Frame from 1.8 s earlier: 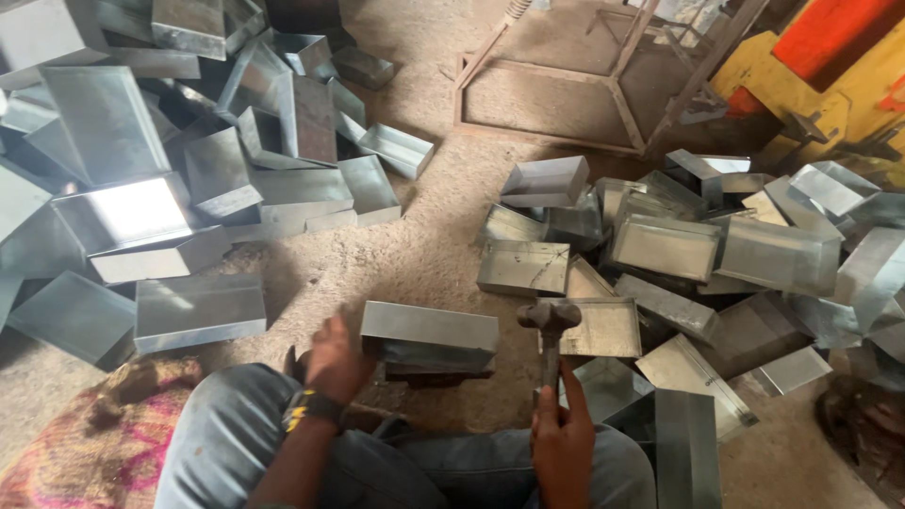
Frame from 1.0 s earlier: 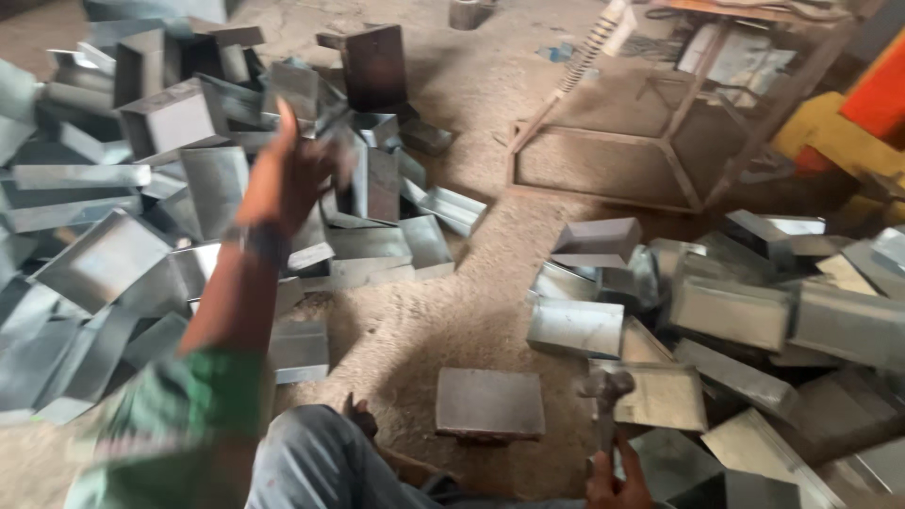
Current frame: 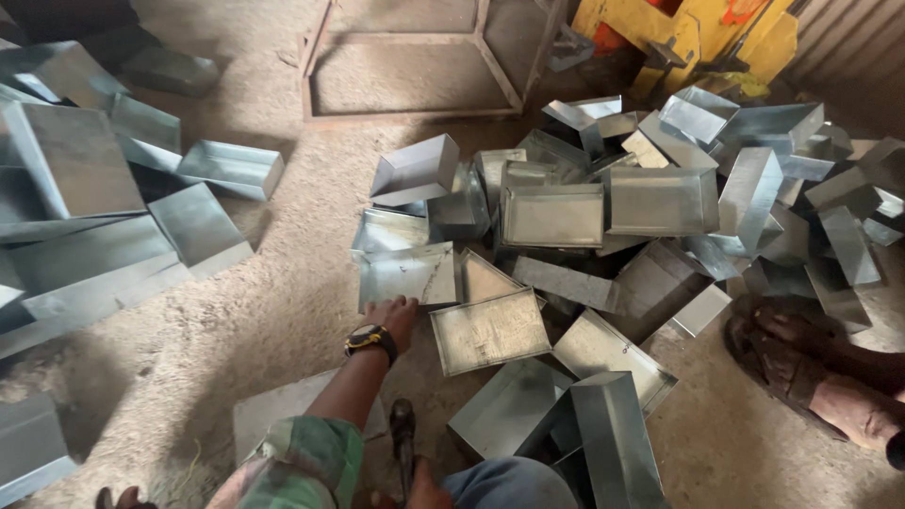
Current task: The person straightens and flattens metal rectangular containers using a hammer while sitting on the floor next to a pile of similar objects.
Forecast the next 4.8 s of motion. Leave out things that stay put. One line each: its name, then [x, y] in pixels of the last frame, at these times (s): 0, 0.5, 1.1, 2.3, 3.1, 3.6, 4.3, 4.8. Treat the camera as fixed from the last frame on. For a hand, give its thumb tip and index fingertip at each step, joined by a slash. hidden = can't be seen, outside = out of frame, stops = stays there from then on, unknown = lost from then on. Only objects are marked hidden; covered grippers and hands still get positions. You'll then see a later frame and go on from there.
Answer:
ball-peen hammer: [404, 441] [398, 438] [394, 432] [375, 395] [441, 412] [404, 413] [386, 422] [384, 412]
rectangular sheet-metal tray: [406, 277] [336, 318] [288, 404] [300, 371] [307, 401] [288, 390] [285, 386] [289, 377]
left hand: [403, 325]/[413, 307] [331, 327]/[342, 327] [279, 416]/[230, 366] [278, 382]/[237, 333] [242, 385]/[234, 365] [300, 417]/[265, 349] [296, 396]/[259, 330] [295, 403]/[265, 333]
right hand: [377, 488]/[416, 456] [371, 489]/[409, 457] [381, 473]/[407, 449] [362, 457]/[388, 415] [432, 462]/[449, 423] [403, 461]/[420, 419] [389, 461]/[416, 425] [385, 461]/[408, 438]

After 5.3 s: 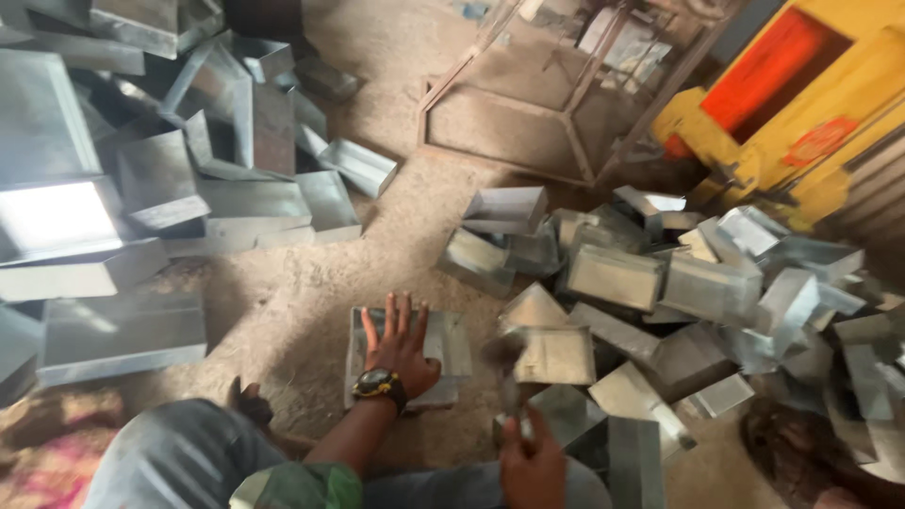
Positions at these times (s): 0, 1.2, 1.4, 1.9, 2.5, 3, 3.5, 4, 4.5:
ball-peen hammer: [508, 382] [536, 366] [530, 365] [535, 367] [425, 355] [464, 364] [530, 369] [527, 369] [543, 372]
rectangular sheet-metal tray: [410, 346] [409, 357] [410, 355] [420, 356] [457, 361] [444, 358] [399, 359] [402, 369] [367, 312]
left hand: [429, 357]/[421, 296] [414, 365]/[416, 321] [349, 369]/[321, 318] [357, 374]/[349, 338] [394, 379]/[380, 350] [371, 371]/[357, 335] [456, 373]/[445, 327] [396, 371]/[410, 330] [336, 302]/[345, 303]
right hand: [506, 408]/[518, 393] [534, 409]/[542, 387] [532, 409]/[538, 380] [539, 401]/[541, 384] [431, 407]/[447, 354] [469, 416]/[477, 384] [533, 411]/[543, 385] [525, 411]/[534, 387] [537, 410]/[548, 392]

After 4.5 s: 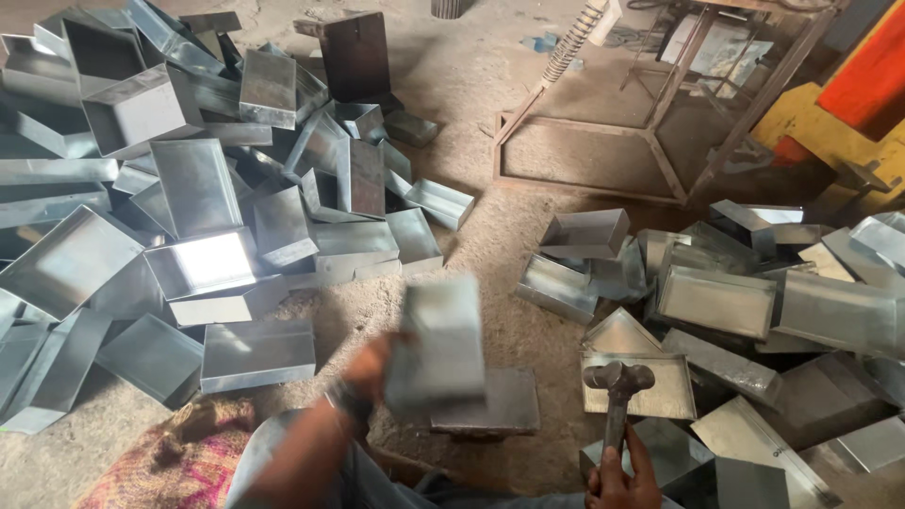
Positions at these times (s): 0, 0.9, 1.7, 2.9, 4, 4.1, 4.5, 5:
ball-peen hammer: [617, 407] [553, 447] [554, 440] [559, 415] [633, 359] [551, 394] [661, 366] [588, 395]
rectangular sheet-metal tray: [643, 386] [643, 386] [555, 356] [485, 368] [475, 381] [476, 381] [472, 369] [472, 378]
left hand: [408, 335]/[417, 336] [599, 415]/[604, 387] [536, 373]/[535, 375] [488, 378]/[477, 320] [424, 369]/[412, 335] [425, 369]/[413, 329] [421, 353]/[410, 331] [419, 363]/[404, 335]
right hand: [611, 447]/[624, 429] [544, 477]/[555, 464] [536, 473]/[560, 465] [555, 450]/[583, 437] [597, 419]/[602, 397] [547, 414]/[562, 402] [632, 444]/[649, 410] [584, 447]/[596, 423]

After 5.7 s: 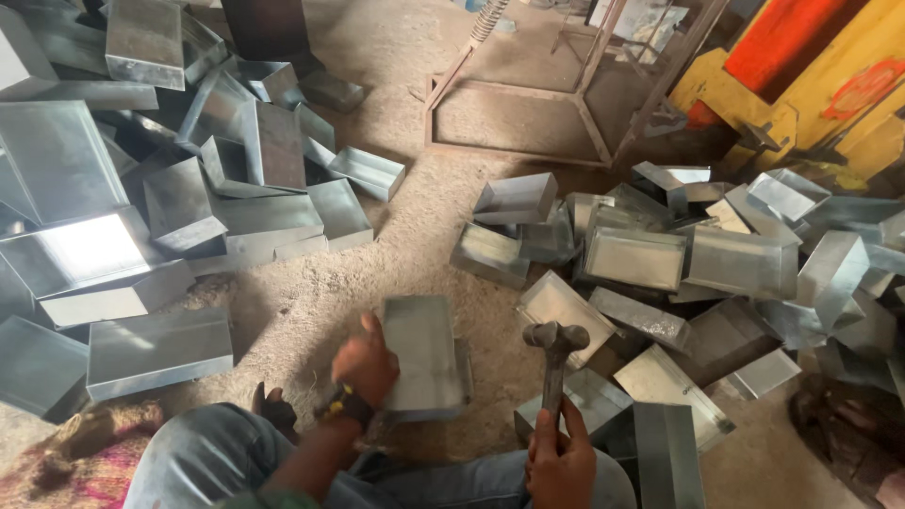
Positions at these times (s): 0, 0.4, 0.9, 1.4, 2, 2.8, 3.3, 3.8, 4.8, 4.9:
ball-peen hammer: [553, 370] [541, 365] [617, 311] [528, 324] [531, 342] [769, 309] [544, 329] [510, 351] [395, 345] [401, 325]
rectangular sheet-metal tray: [420, 355] [416, 371] [426, 350] [422, 329] [407, 308] [418, 347] [418, 348] [425, 349] [453, 349] [455, 344]
left hand: [390, 355]/[367, 318] [377, 336]/[359, 321] [378, 310]/[368, 295] [380, 297]/[366, 277] [361, 287]/[358, 270] [365, 330]/[364, 327] [364, 333]/[362, 331] [370, 340]/[366, 332] [389, 371]/[378, 339] [390, 369]/[384, 336]
right hand: [546, 406]/[554, 393] [537, 404]/[543, 393] [580, 390]/[605, 349] [526, 378]/[538, 348] [528, 382]/[543, 369] [672, 382]/[686, 329] [537, 390]/[540, 370] [525, 392]/[529, 383] [392, 379]/[415, 370] [411, 387]/[431, 351]

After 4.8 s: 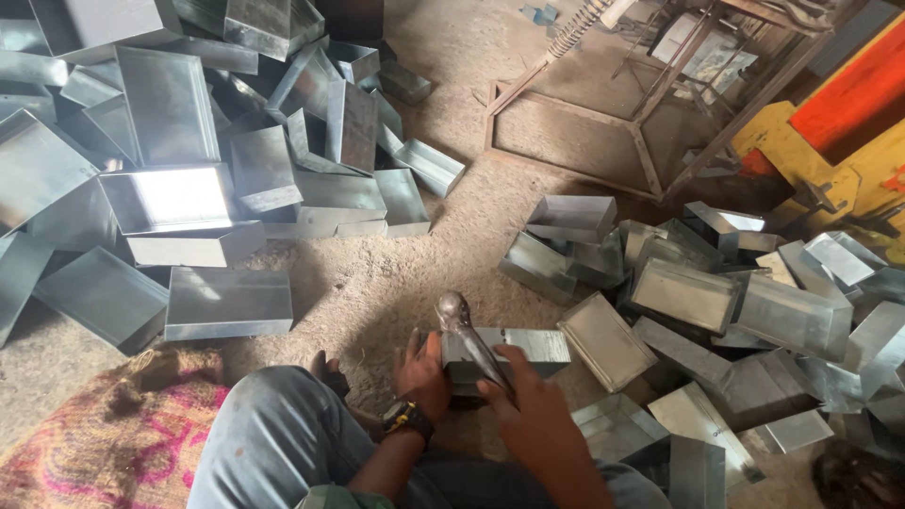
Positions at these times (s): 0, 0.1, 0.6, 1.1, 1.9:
ball-peen hammer: [472, 344] [482, 325] [494, 348] [516, 366] [639, 383]
rectangular sheet-metal tray: [505, 356] [507, 352] [505, 354] [503, 358] [479, 361]
left hand: [439, 367]/[433, 334] [441, 366]/[438, 332] [442, 366]/[436, 337] [439, 374]/[416, 338] [506, 376]/[499, 318]
right hand: [469, 376]/[487, 371] [490, 387]/[506, 355] [499, 405]/[515, 366] [504, 410]/[527, 381] [623, 429]/[630, 411]

